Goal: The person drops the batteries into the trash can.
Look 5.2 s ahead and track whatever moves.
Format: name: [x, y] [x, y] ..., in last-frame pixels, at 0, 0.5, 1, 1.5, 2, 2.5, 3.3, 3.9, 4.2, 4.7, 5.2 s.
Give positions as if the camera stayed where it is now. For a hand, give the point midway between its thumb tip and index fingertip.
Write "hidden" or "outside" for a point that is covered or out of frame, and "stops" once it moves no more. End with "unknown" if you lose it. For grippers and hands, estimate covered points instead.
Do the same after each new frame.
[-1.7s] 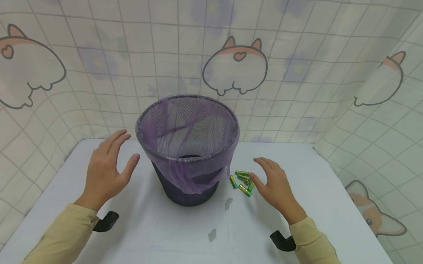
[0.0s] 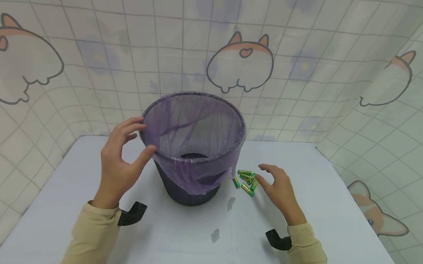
green and gold battery: [246, 177] [246, 177] [246, 177] [246, 177] [246, 177] [249, 174] [257, 165] [262, 160] [268, 157] [276, 155] [273, 155]
right hand: [256, 170] [253, 173] [250, 175] [247, 177] [246, 177] [249, 174] [257, 165] [264, 161] [270, 158] [277, 156] [274, 156]

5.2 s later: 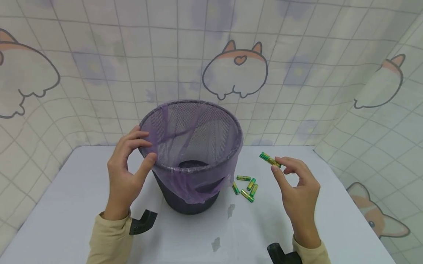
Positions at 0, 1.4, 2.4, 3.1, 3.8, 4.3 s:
green and gold battery: [270, 160] [254, 145] [242, 143] [237, 142] hidden hidden
right hand: [272, 161] [256, 147] [245, 145] [242, 142] [245, 143] [252, 148]

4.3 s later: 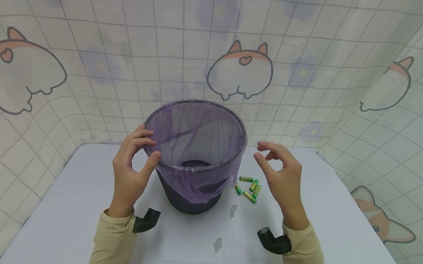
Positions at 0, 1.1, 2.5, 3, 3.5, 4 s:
right hand: [256, 149] [261, 160] [253, 165] [247, 168] [244, 171] [242, 174]

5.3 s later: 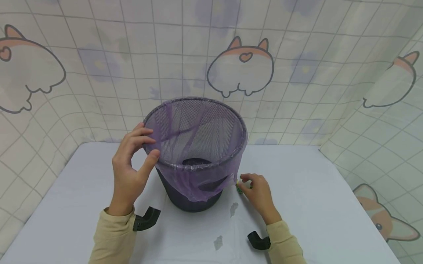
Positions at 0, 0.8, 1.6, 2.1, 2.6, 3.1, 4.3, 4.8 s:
green and gold battery: [239, 188] [239, 187] [241, 184] [242, 177] [247, 171] [250, 168] [262, 161] [263, 157]
right hand: [238, 179] [235, 185] [236, 181] [241, 177] [246, 172] [249, 169] [260, 163] [261, 159]

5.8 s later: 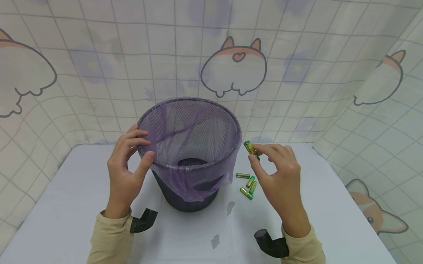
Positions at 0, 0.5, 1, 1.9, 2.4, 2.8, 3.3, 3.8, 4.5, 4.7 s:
green and gold battery: [251, 150] [248, 147] [243, 145] [236, 142] [234, 142] [233, 142] hidden hidden hidden hidden
right hand: [251, 151] [246, 149] [242, 146] [235, 144] [234, 144] [234, 143] [236, 143] [242, 147] [250, 151] [251, 152]

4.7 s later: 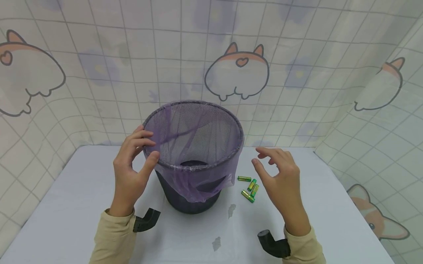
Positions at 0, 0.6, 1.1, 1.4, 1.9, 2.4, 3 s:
right hand: [253, 154] [257, 160] [262, 166] [264, 167] [262, 168] [261, 169] [260, 171]

